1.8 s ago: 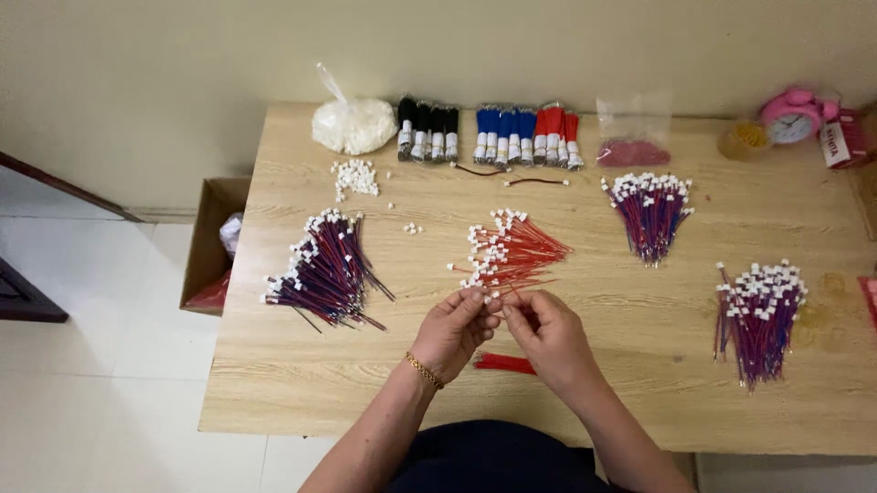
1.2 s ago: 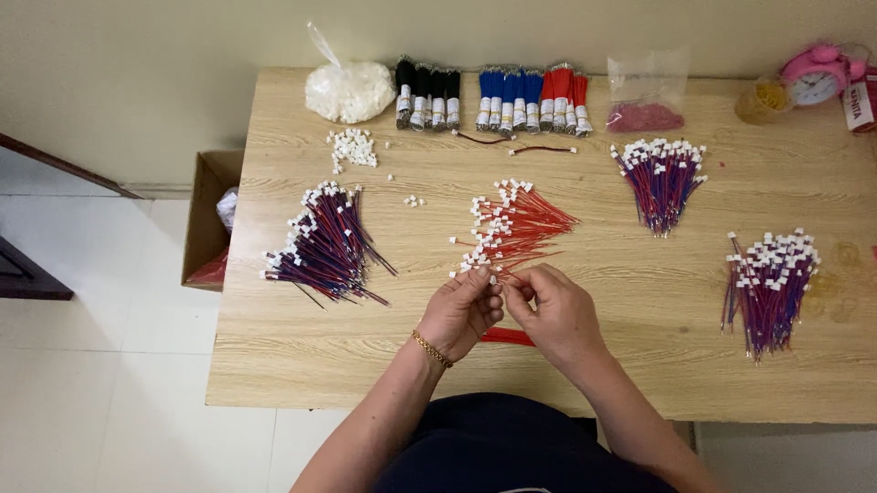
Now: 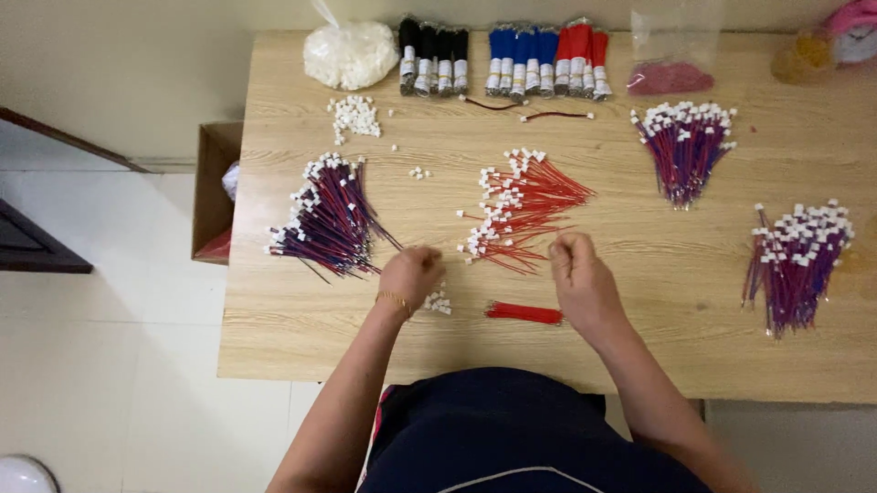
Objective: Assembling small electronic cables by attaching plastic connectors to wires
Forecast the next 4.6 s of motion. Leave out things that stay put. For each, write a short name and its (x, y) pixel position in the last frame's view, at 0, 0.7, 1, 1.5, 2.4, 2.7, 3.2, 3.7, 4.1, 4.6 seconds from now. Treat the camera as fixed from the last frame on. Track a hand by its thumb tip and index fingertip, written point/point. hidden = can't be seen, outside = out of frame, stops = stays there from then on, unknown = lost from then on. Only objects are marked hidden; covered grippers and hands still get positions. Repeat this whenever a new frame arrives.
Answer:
single red wire: (562, 242) (506, 263) (511, 266) (513, 259) (516, 260) (515, 263) (515, 265) (514, 262) (509, 263) (521, 244)
white plastic connector: hidden (484, 259) (501, 265) (497, 255) (501, 260) (504, 263) (505, 263) (506, 262) (503, 263) (496, 235)
left hand: (441, 268)/(439, 258) (483, 270)/(484, 259) (510, 269)/(510, 262) (491, 252)/(498, 247) (494, 255)/(502, 249) (498, 257)/(504, 253) (499, 258)/(506, 252) (500, 259)/(505, 255) (502, 261)/(507, 257) (497, 242)/(503, 232)
right hand: (559, 245)/(558, 248) (514, 272)/(509, 267) (514, 272)/(507, 268) (519, 266)/(518, 266) (515, 267)/(523, 268) (517, 270)/(522, 269) (519, 271)/(525, 270) (516, 272)/(524, 271) (508, 273)/(513, 268) (541, 254)/(538, 250)

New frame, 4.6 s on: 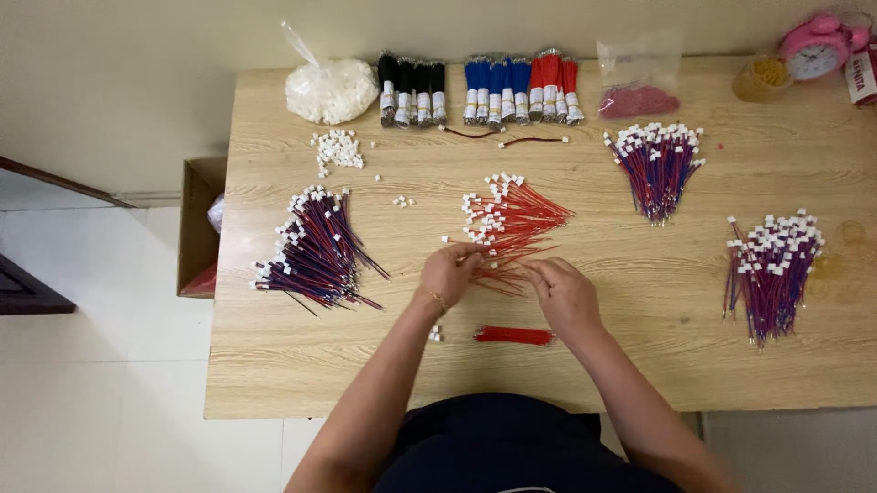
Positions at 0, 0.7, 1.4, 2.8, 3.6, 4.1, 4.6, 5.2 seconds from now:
pile of red wires with white connectors: (507, 223) (507, 223) (507, 223) (507, 223) (507, 223) (512, 187) (513, 198) (513, 198)
small bunch of red wires: hidden hidden (512, 293) (581, 293) (461, 295) (497, 224) (490, 256) (491, 262)
left hand: (484, 263)/(489, 253) (437, 317)/(432, 312) (467, 302)/(467, 294) (516, 349)/(515, 351) (447, 332)/(448, 318) (450, 285)/(453, 278) (462, 254)/(462, 247) (450, 219)/(463, 219)
right hand: (527, 273)/(524, 270) (500, 341)/(505, 331) (516, 299)/(510, 296) (586, 276)/(578, 270) (457, 301)/(462, 300) (493, 224)/(491, 220) (495, 264)/(491, 269) (492, 270)/(480, 270)

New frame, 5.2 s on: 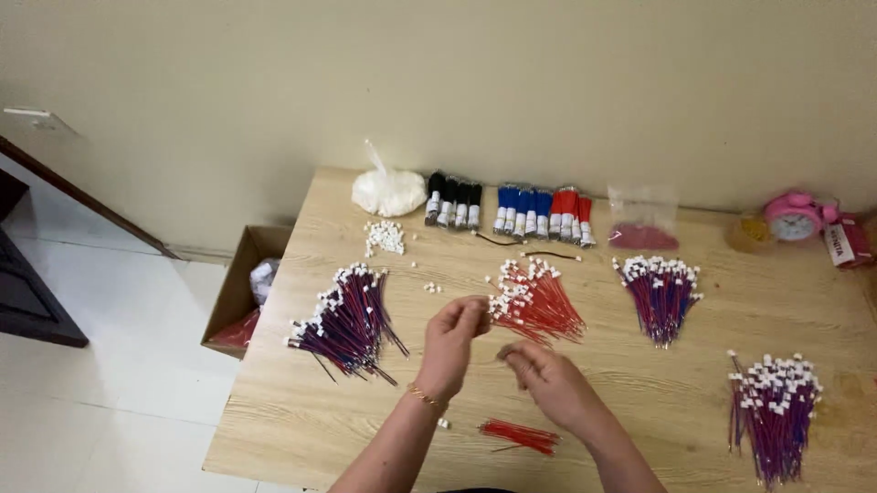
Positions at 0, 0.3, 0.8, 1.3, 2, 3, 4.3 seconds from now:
small bunch of red wires: (510, 352) (512, 338) (519, 344) (532, 346) (534, 346) (538, 352) (541, 355)
left hand: (479, 307)/(490, 309) (499, 346)/(500, 337) (503, 345)/(505, 344) (503, 348)/(504, 349) (497, 345)/(500, 334) (494, 350)/(499, 337) (420, 319)/(414, 302)
right hand: (511, 359)/(499, 358) (513, 346)/(508, 354) (519, 342)/(513, 358) (516, 350)/(515, 347) (522, 353)/(523, 348) (524, 347)/(530, 351) (526, 353)/(535, 358)

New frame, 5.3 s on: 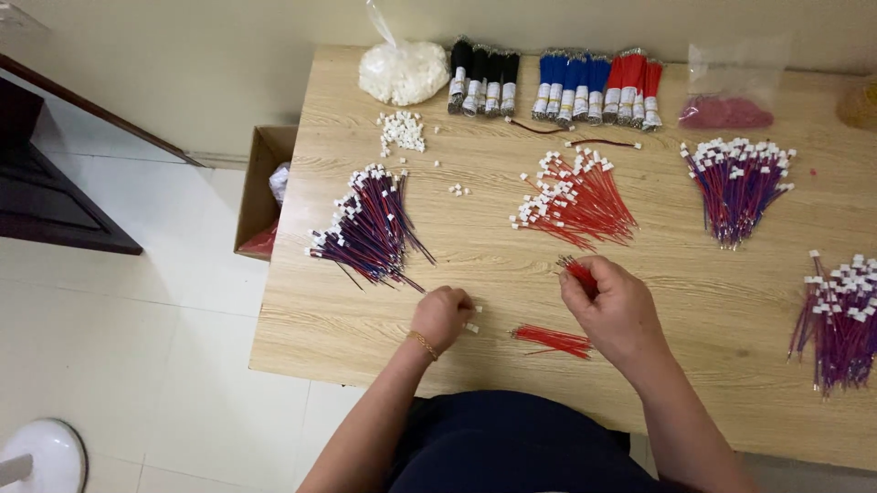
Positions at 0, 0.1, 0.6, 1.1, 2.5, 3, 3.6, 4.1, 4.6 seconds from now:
small bunch of red wires: (581, 275) (579, 275) (577, 275) (569, 276) (561, 278) (568, 269) (580, 268) (553, 280) (563, 281)
white plastic connector: hidden hidden (479, 309) (514, 278) (536, 272) (543, 266) hidden hidden hidden
left hand: (471, 314)/(468, 309) (466, 309)/(466, 305) (484, 320)/(478, 305) (517, 284)/(515, 271) (532, 276)/(538, 267) (539, 269)/(543, 258) (470, 307)/(470, 293) (485, 301)/(480, 295) (535, 279)/(535, 274)
right hand: (566, 276)/(568, 274) (566, 275)/(566, 275) (558, 277)/(562, 274) (550, 279)/(555, 274) (550, 281)/(559, 278) (558, 274)/(555, 271) (570, 270)/(571, 268) (547, 287)/(544, 277) (551, 287)/(549, 282)

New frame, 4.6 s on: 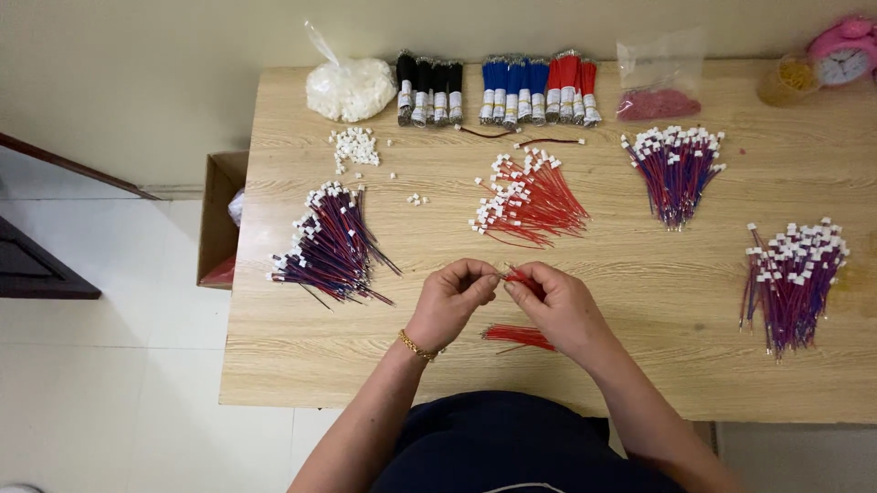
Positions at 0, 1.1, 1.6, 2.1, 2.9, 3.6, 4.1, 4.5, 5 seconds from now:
small bunch of red wires: (521, 278) (526, 280) (522, 279) (514, 280) (603, 237) (526, 273) stops
white plastic connector: (497, 277) (494, 279) (493, 279) (498, 281) (466, 247) stops
left hand: (496, 279)/(496, 274) (493, 287)/(494, 269) (494, 285)/(495, 269) (497, 286)/(501, 273) (466, 265)/(472, 241) (488, 289)/(486, 286) (504, 280)/(504, 275) (499, 273)/(503, 272) (490, 264)/(503, 261)
right hand: (511, 285)/(508, 280) (512, 283)/(519, 282) (511, 281)/(515, 279) (505, 286)/(513, 278) (587, 237)/(582, 255) (512, 279)/(514, 279) stops

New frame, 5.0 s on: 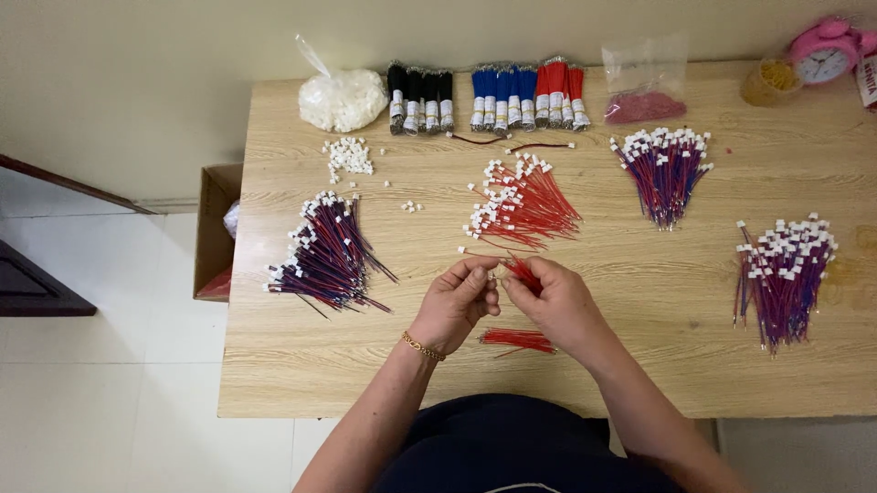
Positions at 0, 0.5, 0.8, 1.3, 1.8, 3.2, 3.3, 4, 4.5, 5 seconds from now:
small bunch of red wires: (523, 274) (519, 277) (516, 276) (515, 276) (568, 243) (517, 280) (518, 279) (520, 277) (520, 278) (515, 286)
left hand: (484, 269)/(497, 265) (491, 277)/(497, 274) (490, 269)/(498, 268) (492, 272)/(499, 267) (470, 282)/(471, 262) (491, 286)/(491, 278) (491, 287)/(491, 279) (486, 285)/(485, 267) (487, 286)/(486, 268) (486, 290)/(483, 277)
right hand: (509, 281)/(511, 280) (507, 287)/(514, 280) (502, 282)/(511, 284) (500, 279)/(510, 281) (555, 245)/(553, 254) (500, 287)/(498, 285) (500, 286)/(501, 284) (504, 287)/(512, 285) (506, 288)/(513, 284) (500, 292)/(507, 288)

